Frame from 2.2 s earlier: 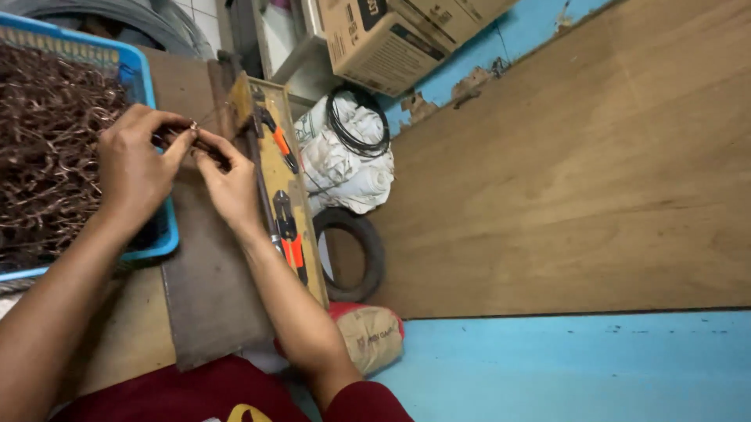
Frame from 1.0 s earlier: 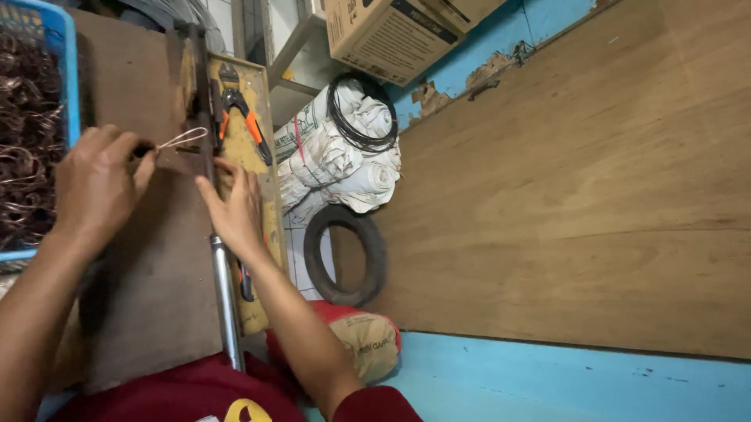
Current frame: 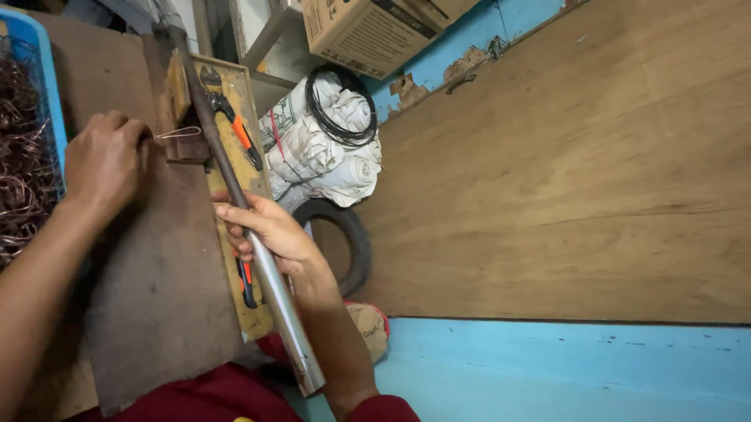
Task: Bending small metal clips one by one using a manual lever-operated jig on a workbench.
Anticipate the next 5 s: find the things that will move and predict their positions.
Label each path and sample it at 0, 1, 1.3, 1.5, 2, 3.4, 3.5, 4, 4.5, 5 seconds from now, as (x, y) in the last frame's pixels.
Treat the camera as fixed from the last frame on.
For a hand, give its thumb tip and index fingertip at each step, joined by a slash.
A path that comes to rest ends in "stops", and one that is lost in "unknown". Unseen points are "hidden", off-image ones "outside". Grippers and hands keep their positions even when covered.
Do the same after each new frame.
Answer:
long metal jig lever: (238, 197) (220, 214) (222, 216) (220, 218) (219, 222) (220, 232) (222, 233) (218, 226) stops
copper wire clip: (176, 134) (187, 113) (190, 115) (180, 111) stops
left hand: (144, 142)/(142, 142) (145, 119)/(155, 109) (164, 119)/(151, 112) (170, 139)/(138, 125) (225, 156)/(219, 172) (227, 181)/(223, 180) (230, 178)/(226, 176) (231, 194)/(225, 192) (223, 193)/(219, 191) (234, 201)/(227, 204)
right hand: (220, 212)/(212, 200) (205, 240)/(203, 233) (203, 243)/(202, 233) (203, 252)/(202, 245) (202, 242)/(204, 247) (200, 253)/(201, 263) (203, 250)/(203, 260) (204, 259)/(208, 269) (199, 257)/(201, 273) (206, 262)/(209, 279)

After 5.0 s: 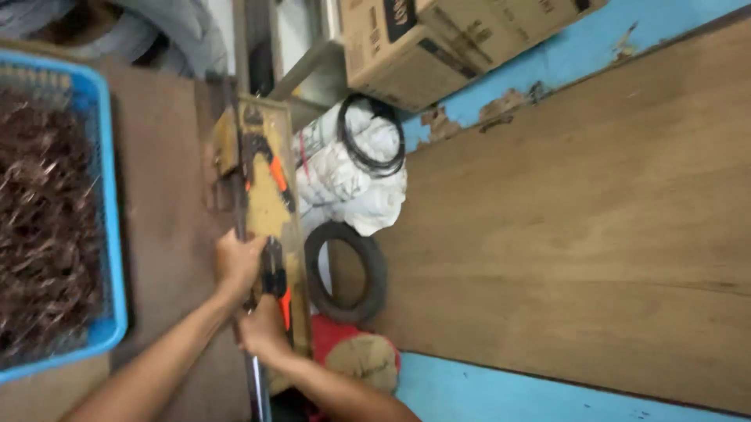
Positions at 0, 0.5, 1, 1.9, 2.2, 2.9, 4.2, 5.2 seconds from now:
long metal jig lever: (245, 267) (248, 268) (247, 274) (263, 278) (259, 276) (252, 273) stops
copper wire clip: (225, 158) (225, 158) (213, 163) (169, 202) (118, 214) hidden hidden hidden
left hand: (264, 238)/(257, 240) (265, 225)/(260, 226) (198, 162)/(191, 137) (149, 201)/(141, 199) (74, 223)/(71, 215) outside outside outside
right hand: (231, 303)/(234, 322) (234, 295)/(233, 310) (222, 300)/(229, 307) (235, 302)/(249, 314) (231, 303)/(243, 310) (238, 304)/(260, 271) outside (3, 277)/(2, 251)

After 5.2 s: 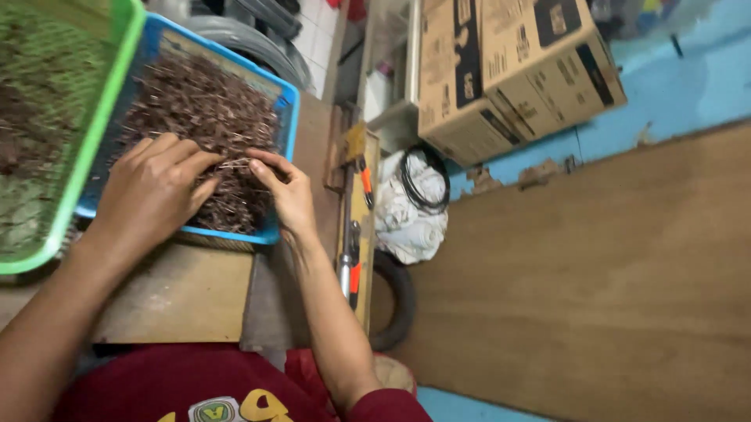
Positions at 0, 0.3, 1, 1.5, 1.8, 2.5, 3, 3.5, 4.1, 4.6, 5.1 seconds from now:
long metal jig lever: (347, 229) (347, 229) (348, 229) (363, 228) (379, 222) (378, 217) (358, 225) (357, 228) (341, 236) (335, 245) (337, 237)
copper wire clip: (237, 163) (303, 193) (347, 202) (342, 192) (341, 180) (344, 164) (346, 156) stops
left hand: (217, 178)/(218, 156) (287, 197)/(284, 180) (316, 201)/(312, 199) (307, 193)/(306, 187) (315, 177)/(309, 172) (326, 161)/(323, 154) (323, 152)/(324, 150) (317, 170)/(305, 152) (355, 210)/(351, 210) (348, 216)/(343, 213) (351, 220)/(345, 220)
right hand: (252, 164)/(250, 152) (310, 190)/(305, 191) (357, 225)/(361, 219) (352, 239)/(350, 242) (371, 227)/(361, 222) (372, 226)/(361, 219) (351, 241)/(340, 239) (347, 240)/(343, 248) (326, 256)/(332, 261) (322, 256)/(326, 261) (328, 262)/(327, 264)

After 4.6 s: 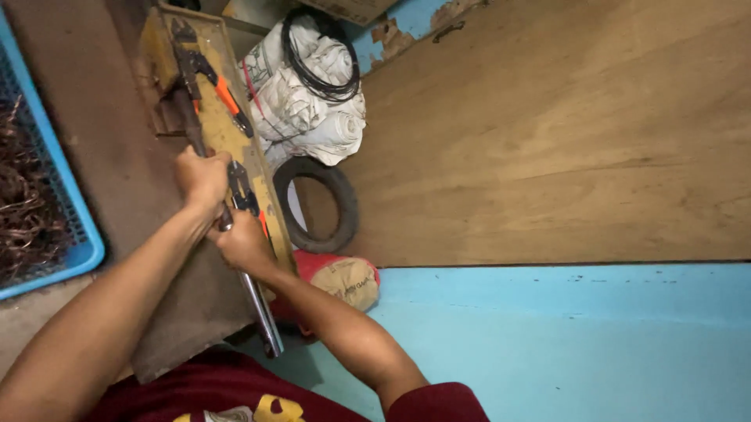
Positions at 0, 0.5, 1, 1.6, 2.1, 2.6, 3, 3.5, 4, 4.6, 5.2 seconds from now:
long metal jig lever: (218, 205) (215, 196) (216, 195) (214, 204) (224, 204) (243, 202) (212, 199) stops
copper wire clip: (165, 95) (165, 95) (165, 95) (158, 89) (153, 81) (186, 113) (121, 117) (72, 139) hidden hidden hidden
left hand: (222, 158)/(214, 156) (226, 166)/(217, 169) (224, 163)/(215, 167) (140, 88)/(129, 81) (126, 99)/(140, 86) (176, 133)/(181, 128) (89, 139)/(84, 140) (46, 163)/(41, 159) outside outside outside
right hand: (203, 230)/(213, 231) (214, 235)/(215, 237) (203, 227)/(207, 227) (203, 236)/(212, 242) (198, 231)/(220, 238) (215, 226)/(239, 233) (195, 235)/(216, 245) (196, 214)/(201, 177) outside outside outside

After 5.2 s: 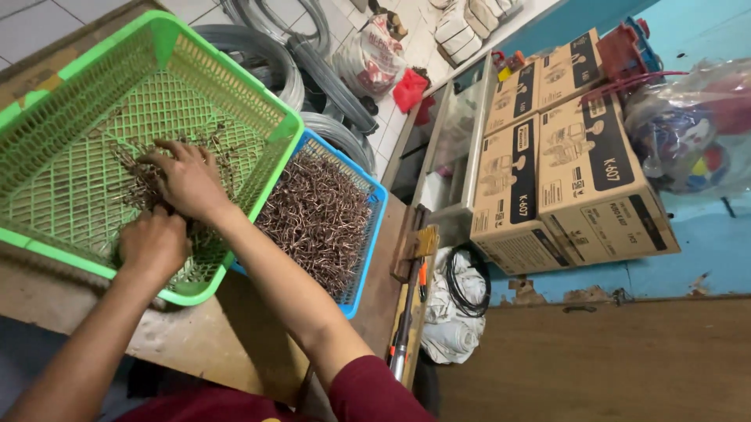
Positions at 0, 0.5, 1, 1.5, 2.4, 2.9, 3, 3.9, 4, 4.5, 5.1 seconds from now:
long metal jig lever: (406, 311) (406, 311) (406, 311) (406, 311) (437, 329) (440, 331) (439, 332) (412, 324) (413, 324) (392, 323) (385, 325)
copper wire clip: hidden hidden (290, 195) (383, 253) (404, 276) (406, 266) (406, 265) (412, 256) stops
left hand: (183, 240)/(172, 231) (182, 200)/(162, 180) (277, 201)/(280, 192) (361, 254)/(359, 250) (388, 275)/(381, 271) (396, 262)/(394, 258) (399, 261)/(395, 257) (399, 251)/(395, 247) (399, 252)/(393, 241) (411, 306)/(408, 309) (401, 306)/(397, 307)
right hand: (151, 177)/(140, 158) (193, 163)/(187, 136) (302, 205)/(302, 184) (379, 269)/(385, 252) (428, 330)/(421, 326) (431, 335)/(424, 334) (431, 336)/(424, 335) (402, 331)/(400, 337) (403, 332)/(402, 338) (384, 341)/(385, 344) (380, 341)/(381, 343)

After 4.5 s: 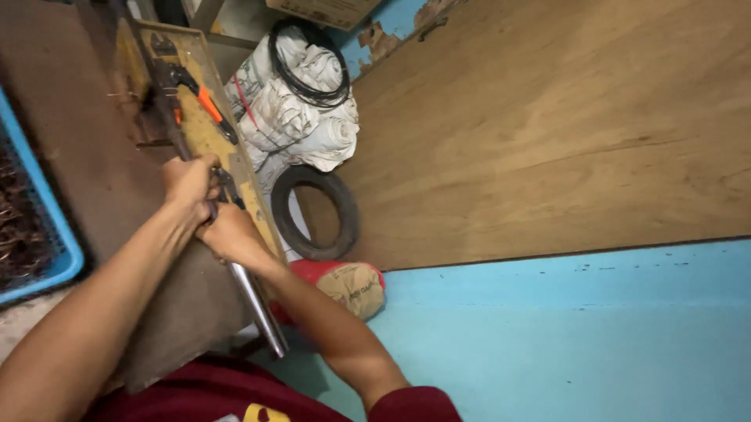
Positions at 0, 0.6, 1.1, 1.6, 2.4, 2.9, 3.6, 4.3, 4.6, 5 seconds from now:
long metal jig lever: (203, 197) (201, 202) (201, 198) (201, 193) (220, 186) (212, 195) (197, 180) stops
copper wire clip: (143, 94) (143, 94) (143, 94) (143, 94) (118, 105) (99, 114) hidden hidden hidden hidden
left hand: (216, 161)/(209, 168) (210, 166)/(205, 170) (217, 174)/(210, 178) (165, 148)/(148, 149) (118, 129)/(126, 116) (73, 136)/(66, 135) outside outside outside outside
right hand: (196, 231)/(203, 231) (196, 232)/(202, 230) (193, 235)/(199, 233) (193, 224)/(207, 232) (193, 207)/(224, 222) (195, 217)/(206, 219) outside outside outside outside

